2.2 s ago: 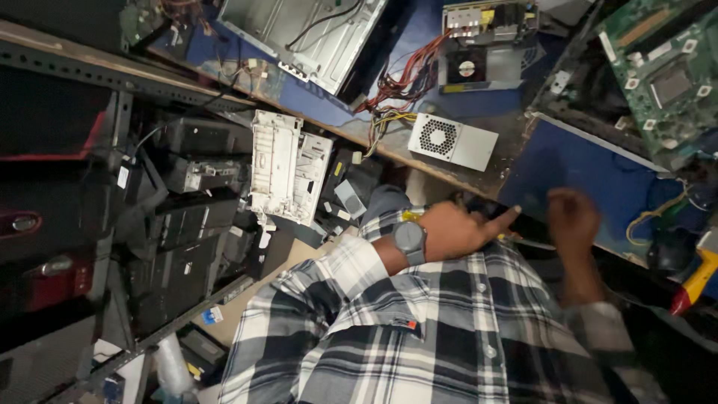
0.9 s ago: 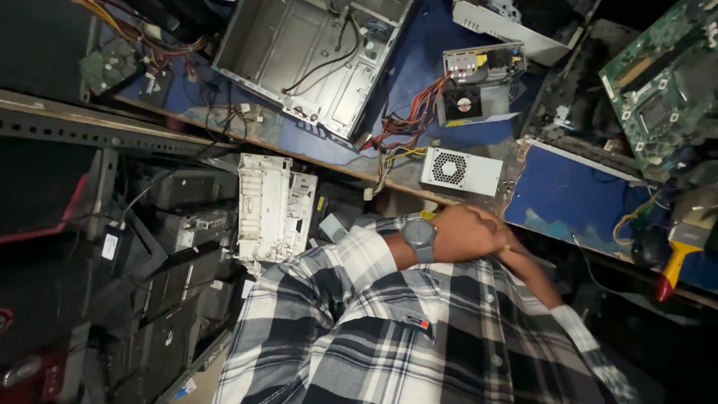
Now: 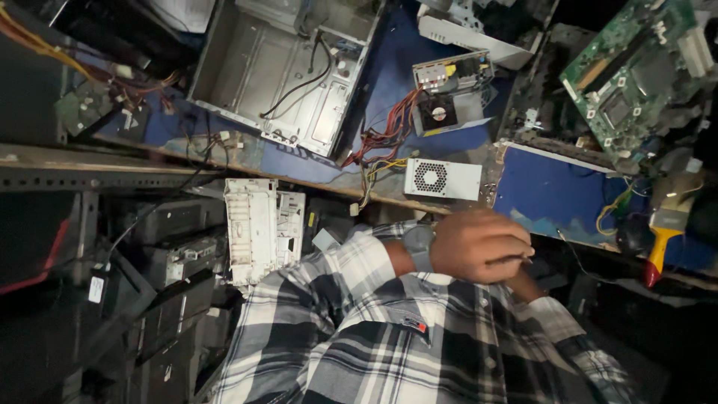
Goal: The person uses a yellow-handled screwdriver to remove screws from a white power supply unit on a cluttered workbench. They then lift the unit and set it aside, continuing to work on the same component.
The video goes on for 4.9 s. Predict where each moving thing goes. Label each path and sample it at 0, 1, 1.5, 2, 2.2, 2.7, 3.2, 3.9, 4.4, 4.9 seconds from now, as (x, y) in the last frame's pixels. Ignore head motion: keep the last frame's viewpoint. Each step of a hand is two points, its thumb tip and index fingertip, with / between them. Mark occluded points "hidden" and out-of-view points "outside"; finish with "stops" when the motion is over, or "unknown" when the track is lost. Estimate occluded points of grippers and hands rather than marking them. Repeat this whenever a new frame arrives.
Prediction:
yellow-handled screwdriver: (503, 259) (495, 228) (489, 232) (494, 233) (493, 234) (495, 246) (500, 263) (501, 260) (497, 250) (491, 227)
left hand: (519, 259)/(525, 254) (424, 186)/(427, 180) (422, 176)/(428, 165) (430, 181)/(436, 171) (434, 184)/(440, 174) (427, 186)/(432, 178) (439, 195)/(445, 192) (456, 192)/(461, 191) (455, 188)/(461, 192) (452, 183)/(461, 188)
right hand: (465, 233)/(454, 226) (518, 265)/(514, 258) (530, 276)/(530, 261) (530, 279)/(527, 264) (529, 279)/(528, 265) (525, 293)/(524, 278) (531, 312)/(533, 292) (524, 303)/(531, 293) (522, 294)/(526, 287) (526, 261)/(526, 259)

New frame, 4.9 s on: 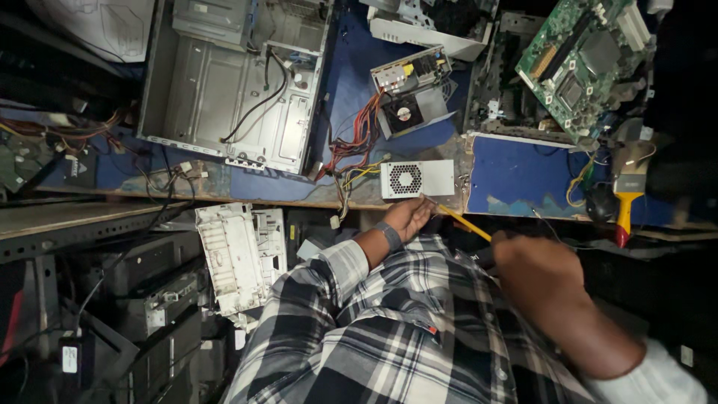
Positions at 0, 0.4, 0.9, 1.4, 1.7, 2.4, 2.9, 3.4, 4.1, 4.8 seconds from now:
yellow-handled screwdriver: (473, 229) (455, 207) (455, 204) (489, 200) (494, 212) (501, 215) (511, 212) (516, 202) (522, 196) (511, 197)
left hand: (428, 186)/(437, 189) (415, 207)/(418, 205) (450, 220)/(453, 207) (469, 221)/(474, 195) (464, 214)/(479, 197) (480, 216)/(491, 194) (495, 214)/(503, 186) (498, 211)/(509, 194) (506, 208)/(514, 188) (495, 215)/(507, 189)
right hand: (512, 258)/(511, 256) (483, 219)/(488, 219) (459, 214)/(467, 187) (486, 218)/(520, 213) (493, 231)/(510, 196) (533, 238)/(525, 216) (537, 239)/(530, 204) (503, 200)/(539, 207) (504, 190)/(545, 208) (508, 204)/(535, 204)

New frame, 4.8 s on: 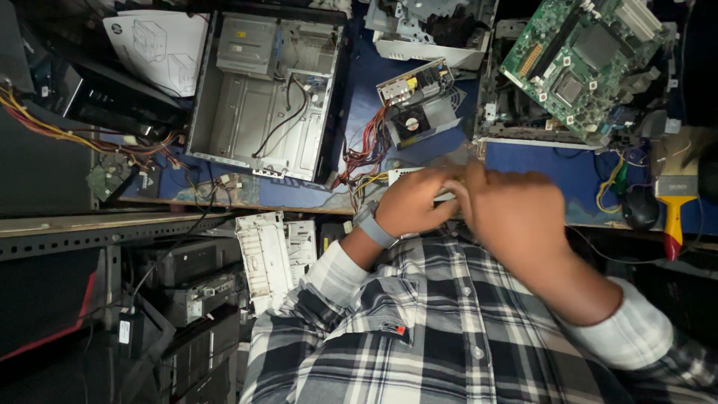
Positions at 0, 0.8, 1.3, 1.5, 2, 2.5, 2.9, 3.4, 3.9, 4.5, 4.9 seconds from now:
yellow-handled screwdriver: (463, 182) (456, 187) (450, 188) (439, 199) (439, 199) (441, 205) (429, 197) (424, 199) (427, 198) (429, 192) (433, 197)
left hand: (456, 201)/(465, 176) (449, 208)/(461, 182) (439, 205)/(466, 171) (440, 216)/(454, 194) (441, 212)/(470, 178) (445, 222)/(446, 195) (428, 209)/(441, 194) (422, 208)/(438, 199) (426, 214)/(438, 194) (429, 200)/(444, 187) (437, 210)/(444, 191)
right hand: (452, 186)/(479, 185) (446, 187)/(478, 193) (466, 222)/(455, 198) (438, 212)/(465, 212) (457, 223)/(453, 198) (450, 203)/(463, 200) (446, 212)/(446, 202) (407, 207)/(418, 184) (421, 207)/(445, 208) (443, 218)/(436, 186) (435, 184)/(465, 216)

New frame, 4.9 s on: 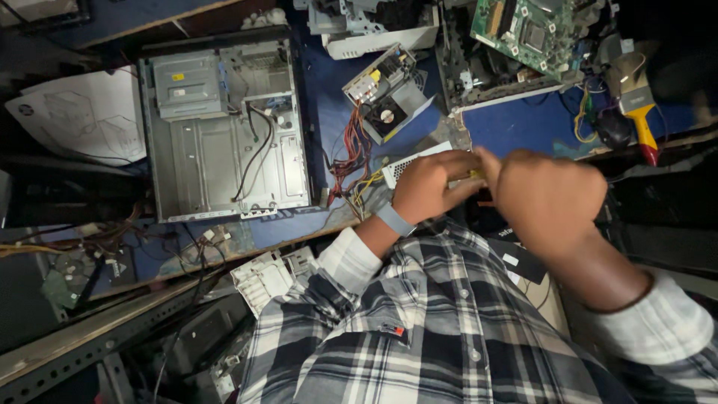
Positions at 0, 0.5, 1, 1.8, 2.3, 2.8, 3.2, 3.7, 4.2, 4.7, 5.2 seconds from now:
yellow-handled screwdriver: (476, 174) (474, 180) (460, 191) (449, 186) (463, 190) (456, 186) (455, 190) (467, 187) (447, 184) (456, 177) (447, 180)
left hand: (481, 186)/(481, 165) (469, 189)/(483, 170) (459, 201)/(462, 189) (387, 196)/(384, 161) (388, 197)/(384, 162) (389, 202)/(384, 164) (389, 200)/(385, 163) (390, 203)/(385, 167) (389, 202)/(384, 165) stops
right hand: (478, 160)/(522, 181) (500, 191)/(500, 177) (511, 217)/(493, 196) (484, 198)/(484, 191) (488, 208)/(504, 182) (489, 201)/(506, 194) (505, 199)/(481, 180) (491, 198)/(515, 192) (486, 191)/(484, 179) (486, 196)/(507, 167) (485, 187)/(489, 179)

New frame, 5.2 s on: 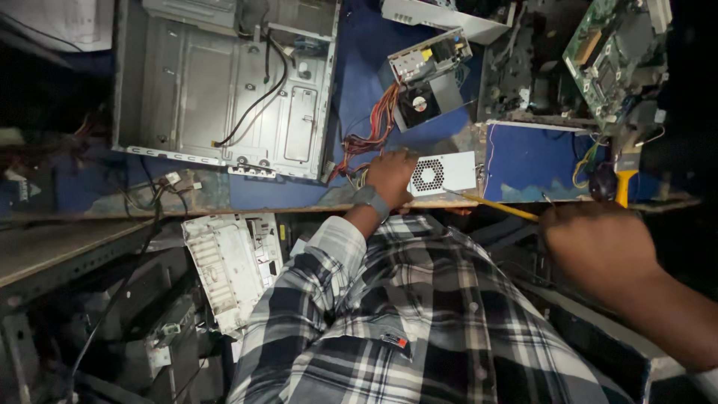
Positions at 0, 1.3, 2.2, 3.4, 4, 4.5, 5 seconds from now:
yellow-handled screwdriver: (513, 211) (529, 206) (484, 231) (455, 234) (467, 239) (490, 225) (482, 222)
left hand: (406, 195)/(417, 158) (514, 213)/(511, 181) (485, 235)/(483, 227) (459, 236)/(457, 229) (475, 238)/(472, 233) (513, 235)/(506, 223) (493, 226)/(492, 219)
right hand: (559, 233)/(563, 225) (542, 234)/(537, 235) (640, 116)/(641, 122) (638, 118)/(638, 122) (641, 122)/(636, 131) (503, 220)/(493, 219) (492, 244)/(484, 219)

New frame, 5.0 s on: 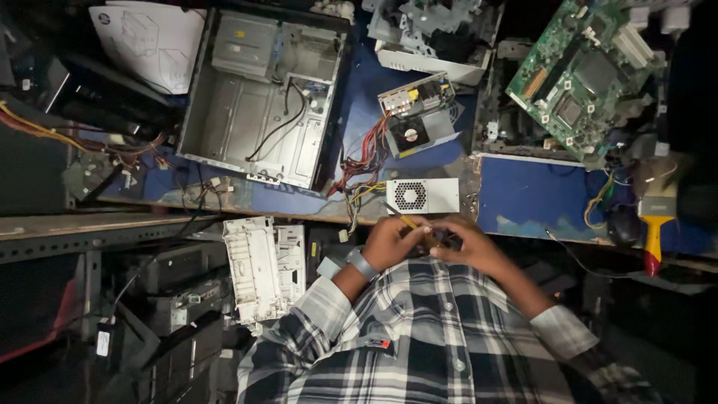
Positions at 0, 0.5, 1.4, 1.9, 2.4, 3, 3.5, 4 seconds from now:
yellow-handled screwdriver: (422, 230) (411, 227) (440, 229) (451, 235) (461, 246) (468, 237) (469, 205) (448, 186)
left hand: (424, 231)/(427, 226) (404, 212)/(409, 214) (353, 203)/(356, 196) (356, 217)/(361, 209) (374, 216)/(376, 205) (385, 205)/(384, 186) (391, 193)/(378, 171) (388, 191)/(380, 176)
right hand: (434, 253)/(432, 230) (435, 256)/(432, 246) (484, 256)/(482, 248) (498, 261)/(503, 245) (503, 276)/(506, 267) (512, 273)/(511, 257) (504, 225)/(516, 209) (477, 199)/(487, 185)

